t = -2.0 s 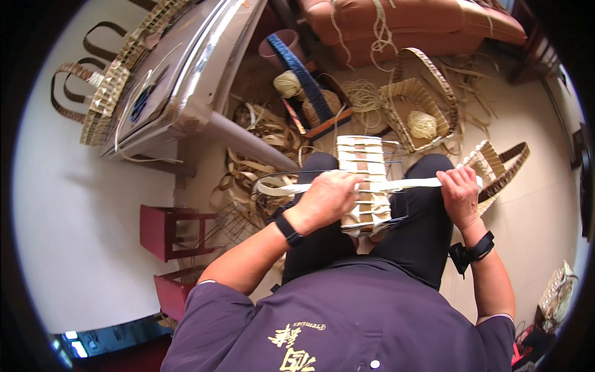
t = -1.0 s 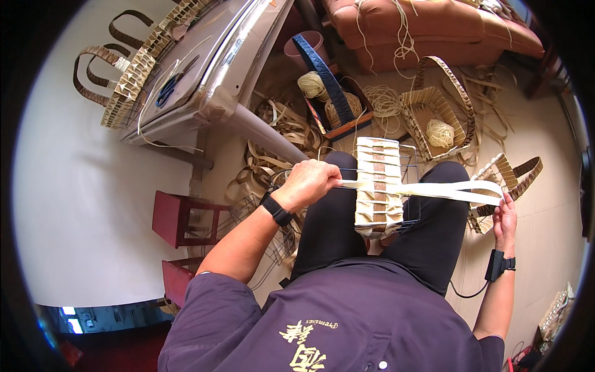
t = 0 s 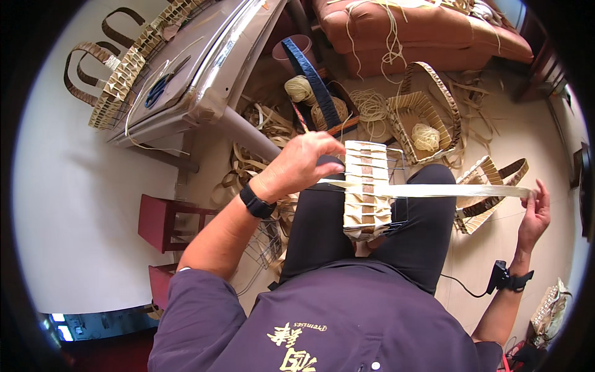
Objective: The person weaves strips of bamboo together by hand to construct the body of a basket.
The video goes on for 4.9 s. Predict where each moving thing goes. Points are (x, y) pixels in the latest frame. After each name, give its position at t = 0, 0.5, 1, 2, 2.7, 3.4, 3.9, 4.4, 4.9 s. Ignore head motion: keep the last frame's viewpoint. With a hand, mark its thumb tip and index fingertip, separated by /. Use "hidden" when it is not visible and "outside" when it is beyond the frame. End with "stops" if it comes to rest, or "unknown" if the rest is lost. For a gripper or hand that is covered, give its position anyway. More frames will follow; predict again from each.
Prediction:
long cream bamboo strip: (446, 191) (489, 137) (390, 168) (409, 195) (411, 196) (414, 196) (414, 197) (411, 196) (383, 179)
left hand: (350, 178)/(352, 161) (480, 152)/(476, 138) (383, 167)/(377, 162) (374, 185)/(376, 182) (376, 184)/(380, 182) (388, 176)/(385, 176) (368, 181)/(367, 180) (364, 182)/(365, 181) (363, 182)/(353, 174)
right hand: (538, 197)/(544, 181) (498, 144)/(508, 106) (412, 166)/(413, 167) (411, 178)/(413, 177) (413, 176)/(416, 174) (403, 181)/(406, 177) (408, 181)/(413, 181) (407, 179)/(412, 179) (395, 177)/(396, 178)

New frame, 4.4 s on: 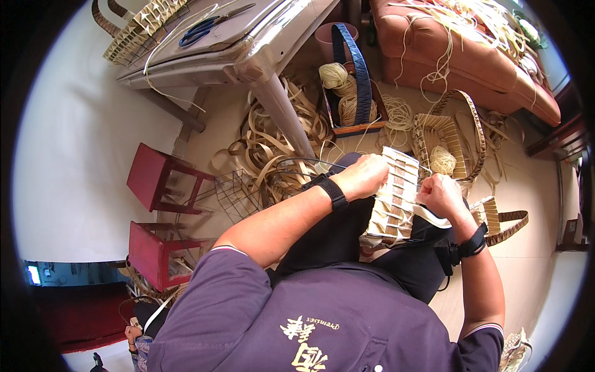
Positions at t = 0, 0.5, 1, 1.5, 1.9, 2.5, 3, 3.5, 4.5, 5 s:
long cream bamboo strip: (428, 216) (406, 191) (427, 198) (423, 198) (409, 193) (364, 177) (345, 172) (334, 171) (367, 179) (320, 166)
left hand: (387, 189)/(388, 188) (386, 188)/(378, 178) (384, 185)/(388, 179) (380, 186)/(388, 182) (379, 185)/(383, 184) (345, 175)/(346, 172) (298, 168)/(299, 164) (270, 170)/(271, 167) (363, 189)/(360, 188) (387, 202)/(387, 199)
right hand: (428, 198)/(432, 199) (417, 192)/(418, 194) (438, 208)/(437, 205) (430, 208)/(437, 202) (420, 198)/(424, 198) (435, 209)/(436, 205) (426, 199)/(427, 196) (422, 203)/(423, 201) (424, 209)/(425, 206) (422, 208)/(433, 194)

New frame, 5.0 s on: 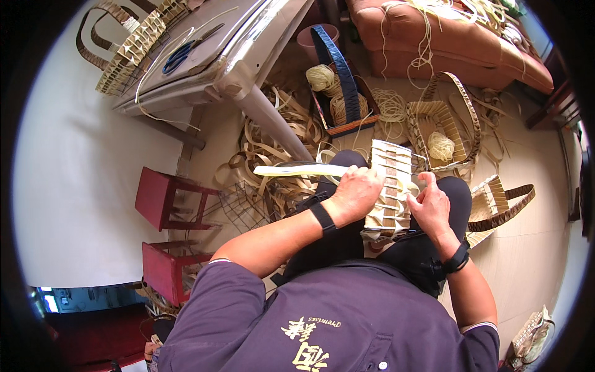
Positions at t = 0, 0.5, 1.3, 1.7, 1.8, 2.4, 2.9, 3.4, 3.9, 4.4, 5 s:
long cream bamboo strip: (311, 170) (346, 171) (342, 172) (336, 169) (329, 164) (354, 174) (347, 177) (430, 196) (434, 191) (447, 186) (332, 115)
left hand: (382, 196)/(382, 193) (345, 197)/(347, 196) (308, 188)/(310, 186) (251, 162)/(253, 159) (261, 171)/(261, 170) (340, 190)/(334, 190) (324, 184)/(321, 186) (369, 176)/(364, 173) (362, 177)/(354, 178) (326, 176)/(327, 168) (362, 163)/(358, 141)
right hand: (419, 197)/(428, 181) (424, 198)/(436, 205) (452, 189)/(455, 195) (439, 193)/(435, 196) (431, 202)/(430, 202) (457, 198)/(467, 185) (439, 204)/(432, 191) (465, 196)/(460, 195) (471, 194)/(467, 205) (538, 204)/(537, 198) (402, 184)/(393, 163)

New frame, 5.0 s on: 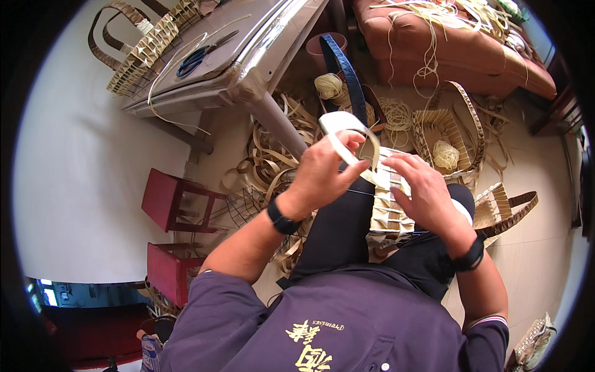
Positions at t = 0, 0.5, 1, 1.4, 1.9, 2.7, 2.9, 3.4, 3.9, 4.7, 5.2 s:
partly woven wire-frame basket: (391, 195) (394, 194) (392, 195) (393, 195) (394, 195) (392, 210) stops
long cream bamboo strip: (342, 123) (311, 144) (346, 100) (401, 180) (292, 112) (258, 133) (365, 158) (475, 151) (469, 180) (394, 146) (413, 165)
left hand: (370, 169)/(366, 148) (311, 158)/(313, 163) (323, 160)/(306, 139) (376, 191)/(375, 184) (252, 163)/(248, 161) (250, 167)/(249, 150) (371, 190)/(379, 144) (484, 174)/(484, 174) (433, 211)/(436, 208) (304, 185)/(306, 160) (412, 173)/(407, 169)
right hand: (408, 190)/(399, 169) (416, 224)/(412, 218) (420, 228)/(414, 218) (421, 230)/(415, 218) (421, 231)/(414, 221) (445, 219)/(439, 205) (473, 191)/(464, 164) (513, 192)/(509, 180) (512, 175)/(519, 159) (472, 161)/(470, 165) (427, 163)/(419, 168)

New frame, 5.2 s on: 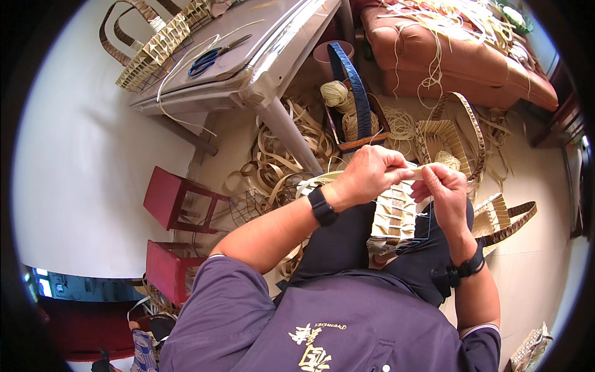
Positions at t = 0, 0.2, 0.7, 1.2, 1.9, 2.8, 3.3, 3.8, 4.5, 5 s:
long cream bamboo strip: (416, 173) (360, 191) (360, 192) (360, 193) (316, 171) (321, 175) (364, 183) (441, 200) (464, 213) (488, 213)
left hand: (416, 180)/(410, 177) (401, 177)/(392, 175) (383, 185)/(380, 182) (387, 188)/(379, 183) (395, 189)/(387, 184) (398, 193)/(402, 188) (343, 190)/(349, 184) (350, 175)/(350, 170) (391, 196)/(392, 188) (410, 188)/(411, 181)
right hand: (430, 171)/(422, 176) (427, 177)/(421, 180) (419, 197)/(417, 200) (417, 198)/(415, 202) (417, 200)/(415, 203) (407, 192)/(414, 193) (449, 191)/(452, 193) (520, 217)/(520, 221) (539, 236)/(539, 234) (560, 254)/(561, 247)

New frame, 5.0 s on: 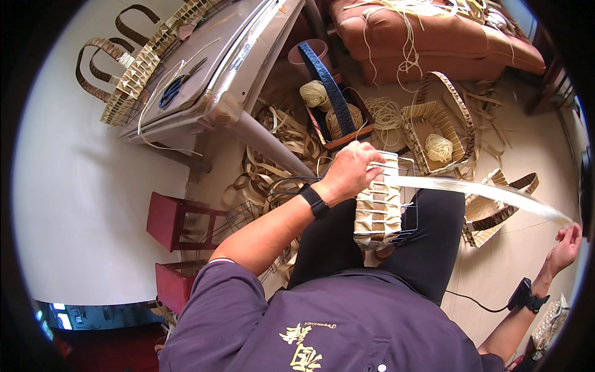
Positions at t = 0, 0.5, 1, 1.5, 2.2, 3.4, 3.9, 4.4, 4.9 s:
partly woven wire-frame basket: (379, 199) (355, 221) (355, 221) (372, 196) (375, 197) (380, 197) stops
long cream bamboo strip: (479, 190) (447, 169) (424, 186) (421, 187) (455, 165) (412, 170) (401, 170) (402, 167) (401, 164)
left hand: (388, 179)/(388, 172) (450, 178)/(449, 168) (388, 147)/(386, 141) (372, 170)/(372, 171) (371, 174)/(372, 173) (319, 160)/(315, 161) (249, 168)/(251, 169) (312, 153)/(319, 153) (308, 156)/(317, 155)
right hand: (563, 220)/(563, 213) (462, 165)/(458, 154) (420, 146)/(422, 152) (418, 174)/(420, 171) (409, 175)/(415, 174) (447, 182)/(445, 177) (421, 169)/(417, 169) (443, 167)/(430, 160) (436, 168)/(435, 155)

